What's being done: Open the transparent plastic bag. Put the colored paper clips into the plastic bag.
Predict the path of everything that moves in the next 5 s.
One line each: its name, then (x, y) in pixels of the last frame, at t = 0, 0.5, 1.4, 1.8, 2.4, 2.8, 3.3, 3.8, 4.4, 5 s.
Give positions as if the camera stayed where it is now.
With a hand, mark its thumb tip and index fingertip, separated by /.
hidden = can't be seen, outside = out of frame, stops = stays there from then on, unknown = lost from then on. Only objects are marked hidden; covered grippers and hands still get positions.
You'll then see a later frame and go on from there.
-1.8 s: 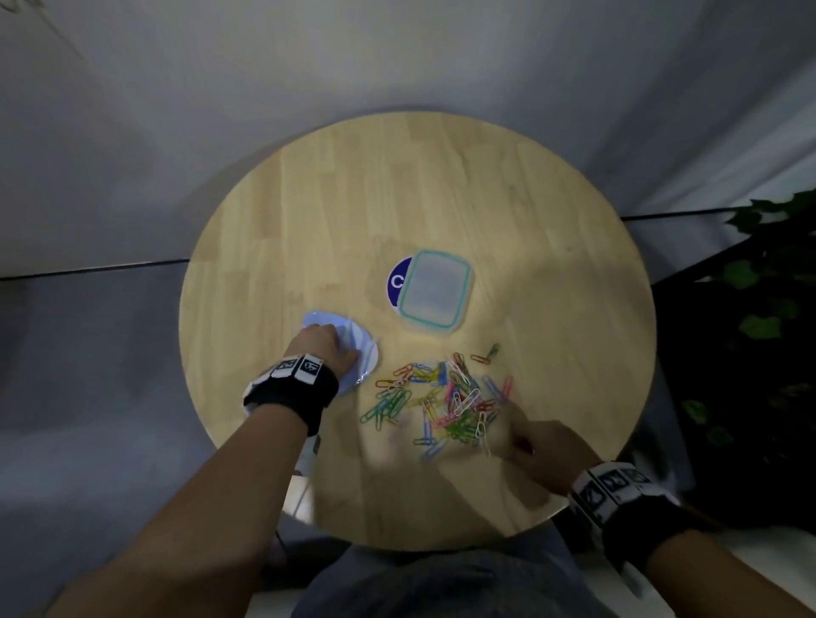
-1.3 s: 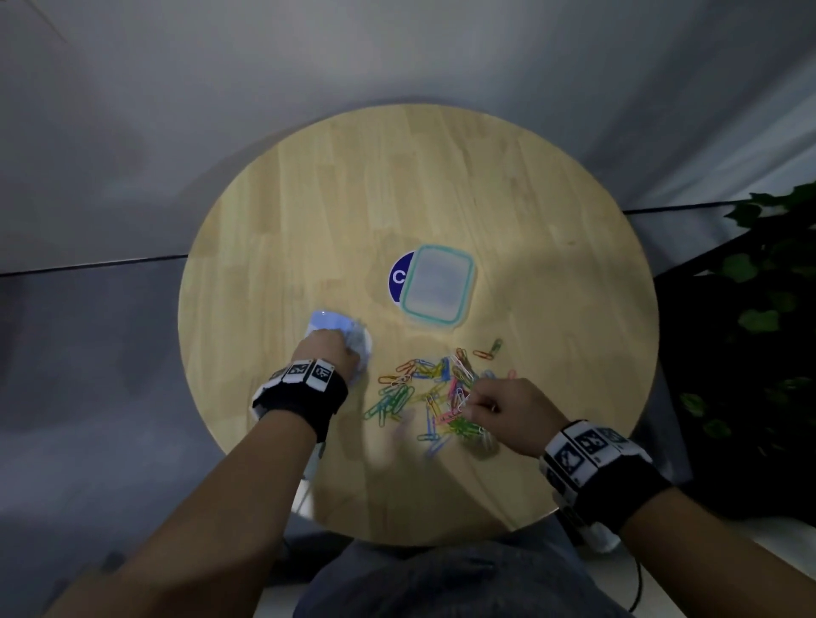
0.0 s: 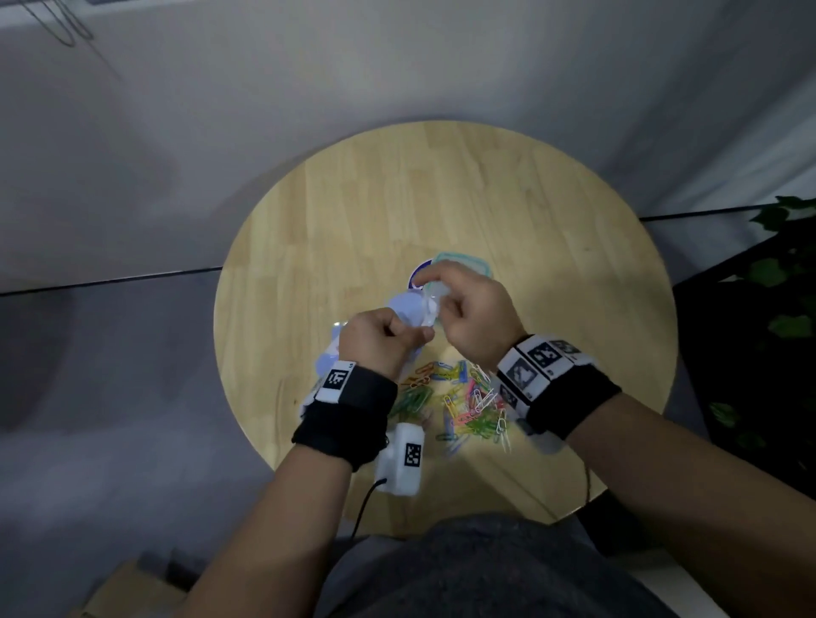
clear plastic bag with blue print: (411, 312) (424, 357) (440, 382) (432, 383) (435, 402) (469, 375) (467, 362) (468, 363) (474, 365) (444, 374)
bunch of colored paper clips: (459, 403) (459, 403) (459, 403) (482, 402) (475, 393) (492, 356) (493, 357) (477, 367) (478, 376) (481, 388)
left hand: (431, 327)/(407, 346) (434, 306)/(415, 341) (458, 415)/(451, 339) (443, 406)/(418, 365) (453, 427)/(420, 382) (501, 400)/(450, 350) (505, 389)/(451, 337) (494, 381)/(455, 336) (490, 380)/(458, 344) (482, 397)/(427, 347)
right hand: (451, 304)/(420, 286) (457, 332)/(442, 319) (453, 397)/(422, 380) (495, 410)/(493, 363) (497, 389)/(491, 380) (497, 354)/(496, 344) (496, 348)/(493, 340) (487, 359)/(464, 352) (497, 325)/(486, 321) (507, 413)/(513, 365)

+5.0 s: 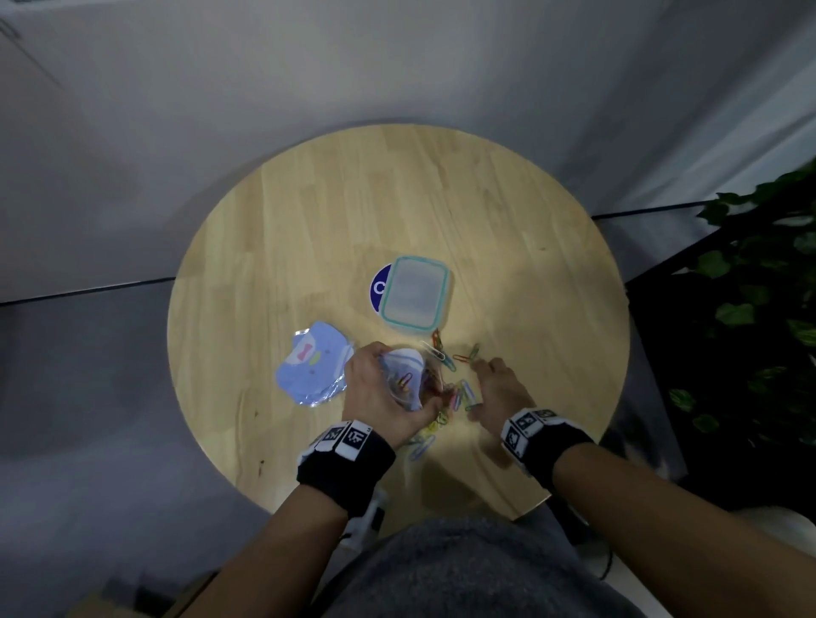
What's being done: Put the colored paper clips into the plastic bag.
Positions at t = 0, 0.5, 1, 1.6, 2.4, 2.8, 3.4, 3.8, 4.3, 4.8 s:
clear plastic bag with blue print: (404, 378) (389, 402) (418, 377) (399, 389) (392, 397) (392, 400) (421, 383) (431, 380) (442, 383) (434, 375)
bunch of colored paper clips: (446, 389) (431, 391) (429, 371) (437, 386) (434, 395) (425, 392) (437, 363) (435, 369) (453, 392) (434, 372)
left hand: (442, 399)/(387, 352) (416, 421)/(375, 414) (447, 395)/(402, 350) (427, 411)/(380, 373) (411, 423)/(370, 374) (412, 427)/(371, 378) (449, 410)/(403, 358) (449, 398)/(417, 357) (464, 400)/(428, 364) (468, 399)/(420, 353)
right hand: (471, 413)/(476, 364) (463, 394)/(447, 383) (426, 366)/(430, 350) (471, 364)/(475, 338) (450, 371)/(441, 371) (441, 386)/(435, 376) (447, 368)/(445, 355) (449, 361)/(441, 359) (452, 376)/(459, 371) (444, 352)/(435, 347)

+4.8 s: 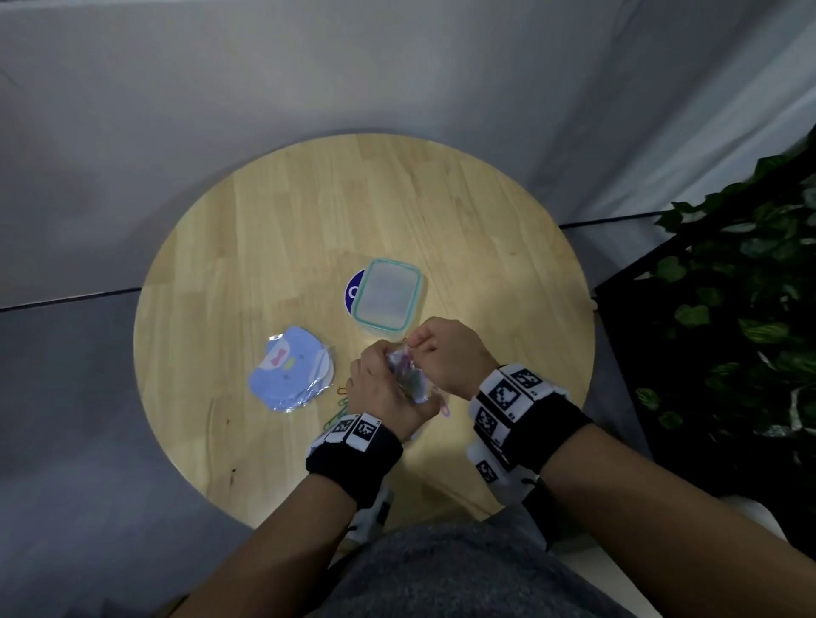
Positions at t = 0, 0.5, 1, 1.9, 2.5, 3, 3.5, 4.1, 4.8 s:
clear plastic bag with blue print: (408, 375) (403, 364) (408, 369) (414, 377) (409, 370) (405, 361) (378, 381) (346, 414) (397, 378)
bunch of colored paper clips: (408, 371) (403, 363) (403, 379) (408, 391) (402, 394) (404, 385) (404, 397) (384, 397) (410, 359)
left hand: (442, 398)/(394, 354) (434, 380)/(387, 343) (426, 402)/(388, 341) (384, 345)/(390, 360) (375, 338)/(383, 351) (393, 353)/(380, 325) (397, 407)/(367, 347) (365, 438)/(327, 384) (423, 398)/(384, 355)
right hand: (417, 351)/(409, 347) (404, 373)/(410, 352) (420, 363)/(410, 366) (416, 399)/(418, 382) (410, 393)/(395, 382) (417, 381)/(406, 362) (421, 374)/(417, 357) (419, 410)/(405, 391) (399, 372)/(401, 363)

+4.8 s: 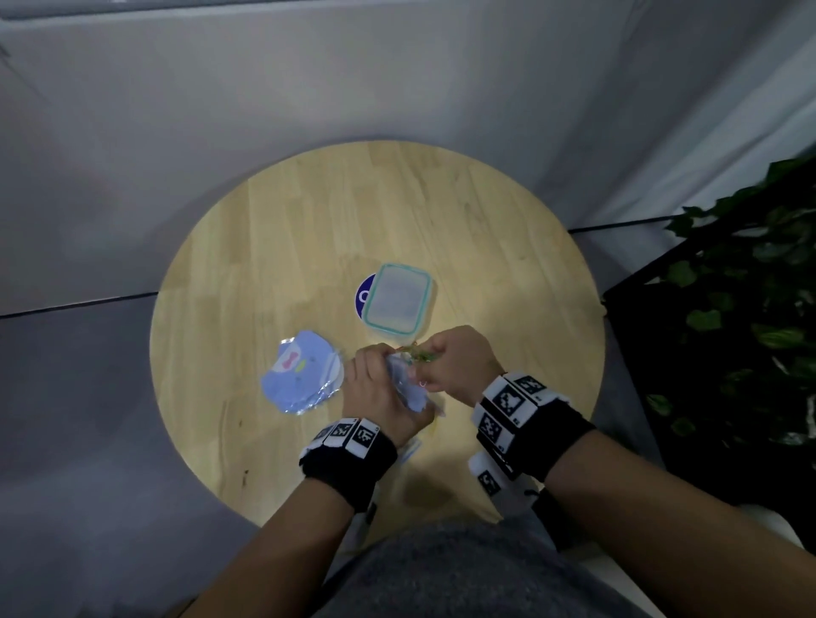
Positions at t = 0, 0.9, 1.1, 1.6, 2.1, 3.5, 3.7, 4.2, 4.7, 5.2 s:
clear plastic bag with blue print: (407, 381) (352, 406) (354, 412) (357, 415) (381, 397) (353, 410) (352, 412) (358, 415) (361, 420) (366, 419)
bunch of colored paper clips: (420, 362) (392, 401) (390, 406) (391, 404) (409, 381) (384, 387) (384, 386) (382, 391) stops
left hand: (433, 401)/(394, 358) (379, 428)/(331, 385) (384, 435)/(335, 392) (389, 435)/(337, 394) (398, 426)/(365, 381) (381, 432)/(335, 385) (381, 433)/(332, 389) (386, 432)/(335, 395) (394, 438)/(343, 394) (400, 436)/(351, 406)
right hand: (409, 375)/(411, 366) (398, 463)/(421, 398) (402, 452)/(415, 399) (418, 437)/(409, 423) (416, 395)/(417, 386) (417, 368)/(398, 340) (413, 381)/(402, 358) (378, 368)/(384, 353) (413, 377)/(413, 355) (419, 384)/(407, 375)

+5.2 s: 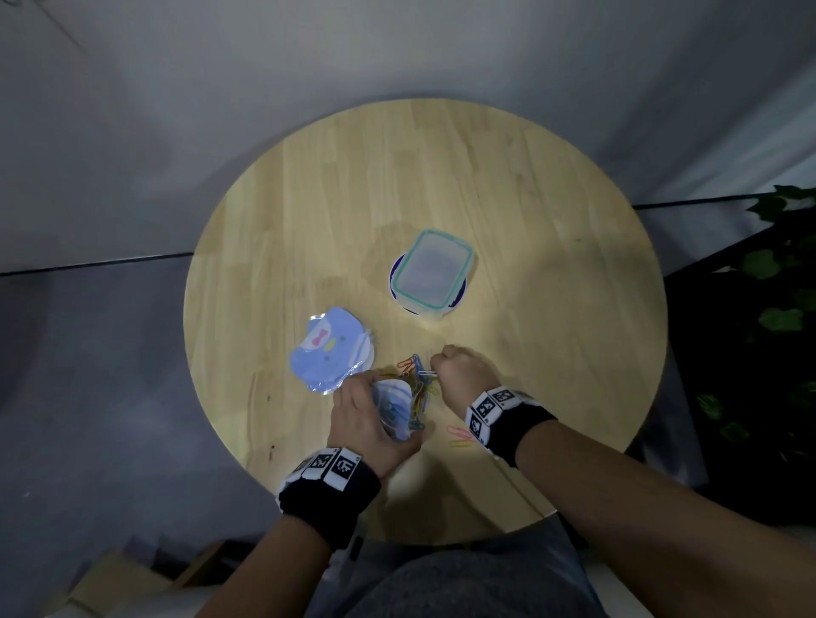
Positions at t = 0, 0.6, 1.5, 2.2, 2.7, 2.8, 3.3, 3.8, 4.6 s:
clear plastic bag with blue print: (394, 408) (413, 386) (433, 366) (369, 400) (368, 402) (367, 402) (380, 404) (405, 387) (366, 401)
bunch of colored paper clips: (417, 384) (428, 355) (432, 364) (408, 393) stops
left hand: (430, 429)/(379, 391) (437, 407)/(405, 370) (454, 389)/(415, 338) (399, 426)/(349, 382) (397, 430)/(349, 384) (395, 430)/(348, 383) (408, 428)/(359, 381) (434, 409)/(385, 360) (397, 422)/(345, 379)
right hand: (452, 374)/(440, 362) (424, 369)/(434, 360) (464, 395)/(427, 387) (457, 427)/(454, 423) (444, 420)/(454, 393) (453, 417)/(454, 394) (459, 419)/(453, 409) (406, 376)/(404, 373) (431, 390)/(412, 376)

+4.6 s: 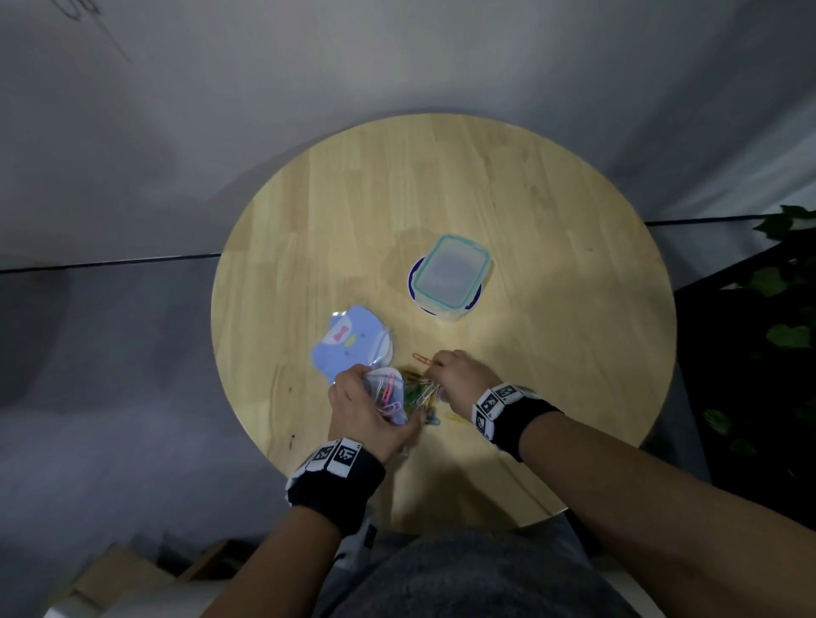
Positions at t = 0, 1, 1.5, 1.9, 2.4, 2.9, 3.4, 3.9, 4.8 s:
clear plastic bag with blue print: (386, 394) (436, 373) (445, 366) (442, 354) (459, 352) (473, 369) (465, 379) (470, 363) (473, 374)
bunch of colored paper clips: (422, 390) (461, 355) (446, 358) (446, 353) (456, 354) (472, 370) (465, 380) (468, 366) (474, 376)
left hand: (415, 415)/(367, 372) (454, 404)/(418, 349) (465, 384)/(428, 339) (467, 368)/(424, 326) (475, 379)/(436, 327) (470, 395)/(473, 357) (474, 401)/(475, 367) (484, 386)/(483, 356) (484, 381)/(484, 352)
right hand: (447, 387)/(429, 373) (484, 333)/(478, 336) (451, 351)/(446, 349) (464, 333)/(455, 340) (482, 346)/(473, 349) (480, 333)/(473, 340) (477, 365)/(463, 357) (491, 353)/(478, 349) (480, 362)/(469, 342)

